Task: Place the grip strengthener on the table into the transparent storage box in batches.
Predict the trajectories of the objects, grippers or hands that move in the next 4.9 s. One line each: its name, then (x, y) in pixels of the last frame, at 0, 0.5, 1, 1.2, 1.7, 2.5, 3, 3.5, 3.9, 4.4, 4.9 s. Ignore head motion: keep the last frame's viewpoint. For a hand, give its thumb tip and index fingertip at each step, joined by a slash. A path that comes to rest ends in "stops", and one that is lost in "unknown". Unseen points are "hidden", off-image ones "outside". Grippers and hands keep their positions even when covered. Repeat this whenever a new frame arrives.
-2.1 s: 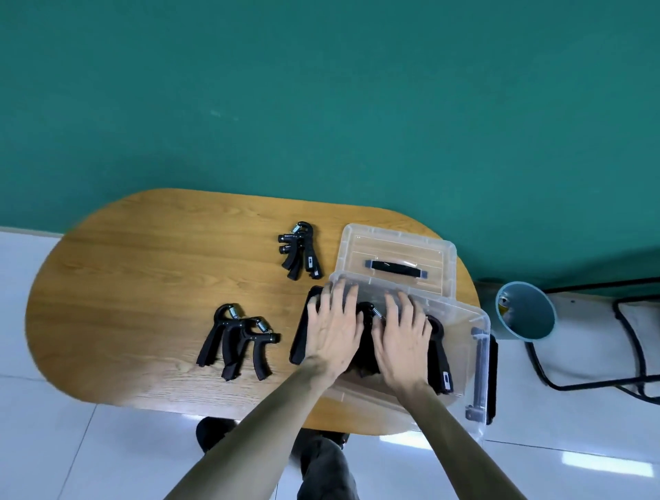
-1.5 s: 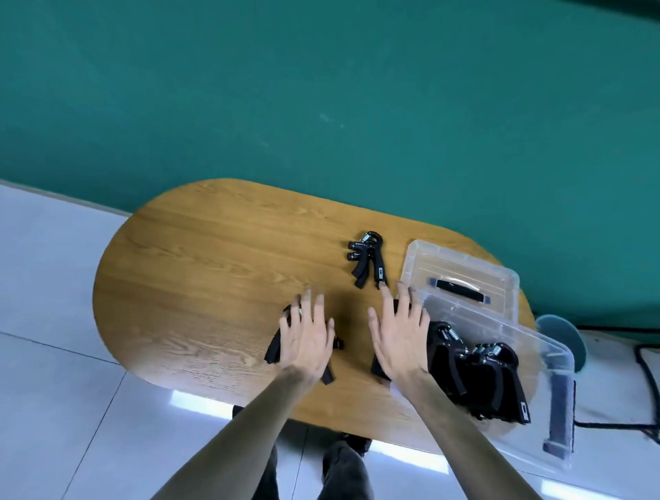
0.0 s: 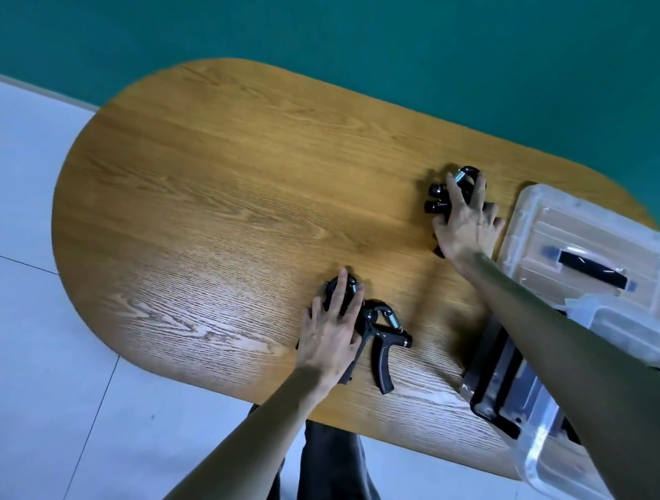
black grip strengthener: hidden (330, 288) (446, 274) (567, 328) (628, 402) (595, 379) stops
black grip strengthener: hidden (460, 220) (609, 299) outside outside outside stops
black grip strengthener: (375, 340) (375, 340) (375, 340) (375, 340) (375, 340) (375, 340) (375, 340) (375, 340) (375, 340) (374, 343) (370, 312)
black grip strengthener: (450, 213) (450, 213) (450, 213) (450, 213) (450, 213) (450, 213) (450, 213) (450, 213) (450, 213) (456, 214) (474, 216)

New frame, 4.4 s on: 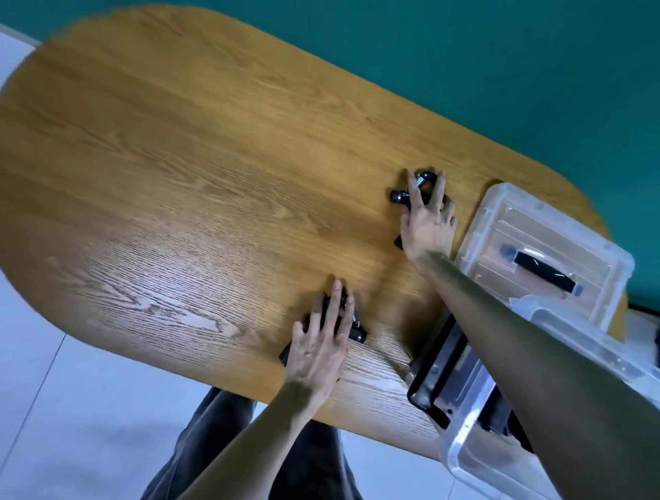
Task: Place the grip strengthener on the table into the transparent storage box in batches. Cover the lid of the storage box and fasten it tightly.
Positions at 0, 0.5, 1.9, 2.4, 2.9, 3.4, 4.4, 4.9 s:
black grip strengthener: (326, 328) (320, 297) (537, 388) (515, 376) (509, 376) stops
black grip strengthener: (421, 204) (433, 207) (606, 422) (596, 413) (590, 419) stops
clear plastic lid with black handle: (544, 271) (544, 271) (544, 271) (544, 271) (544, 271) (544, 271) (545, 272) (566, 256)
left hand: (336, 358)/(339, 295) (341, 304)/(343, 251) (577, 419)/(611, 365) (569, 409)/(587, 354) (614, 430)/(599, 361) outside (531, 261)/(531, 225) (563, 251)/(561, 212)
right hand: (412, 213)/(419, 172) (423, 219)/(430, 171) (607, 450)/(634, 414) (605, 435)/(629, 399) outside outside (599, 289)/(607, 259) (624, 273)/(634, 241)

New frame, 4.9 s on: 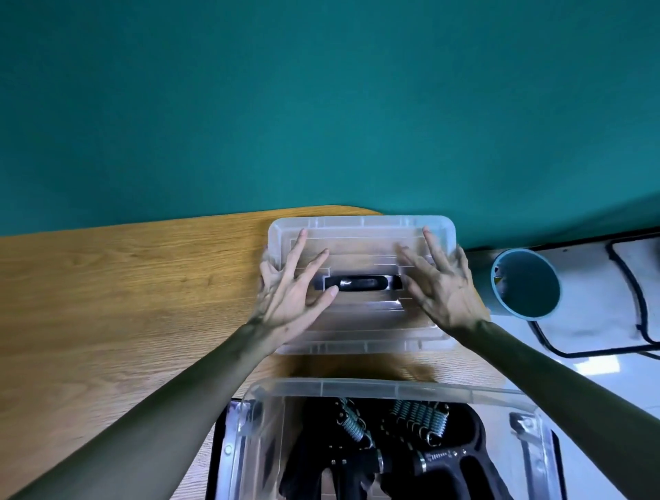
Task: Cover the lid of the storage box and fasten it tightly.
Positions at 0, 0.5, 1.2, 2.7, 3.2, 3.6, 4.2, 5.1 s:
clear plastic lid with black handle: (361, 282) (382, 259) (512, 370) outside outside outside outside outside
left hand: (337, 288)/(327, 249) (349, 262)/(338, 209) (423, 326)/(407, 220) outside/(335, 436) outside/(337, 434) outside/(336, 431) outside/(300, 447) outside/(256, 481)
right hand: (408, 275)/(402, 241) (440, 246)/(443, 207) (626, 315)/outside outside/(477, 443) outside/(497, 442) outside/(495, 439) outside/(512, 447) outside/(578, 468)

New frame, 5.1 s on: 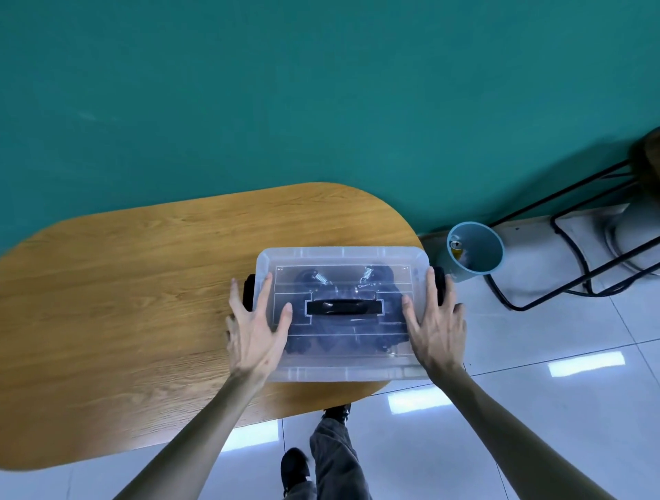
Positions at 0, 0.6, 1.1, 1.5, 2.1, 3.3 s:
left hand: (289, 307)/(268, 275) (288, 303)/(269, 272) (288, 306)/(281, 275) (319, 313)/(281, 272) stops
right hand: (408, 298)/(434, 273) (410, 303)/(416, 272) (411, 308)/(410, 273) (381, 305)/(412, 273) (388, 302)/(416, 270) (390, 300)/(399, 273)

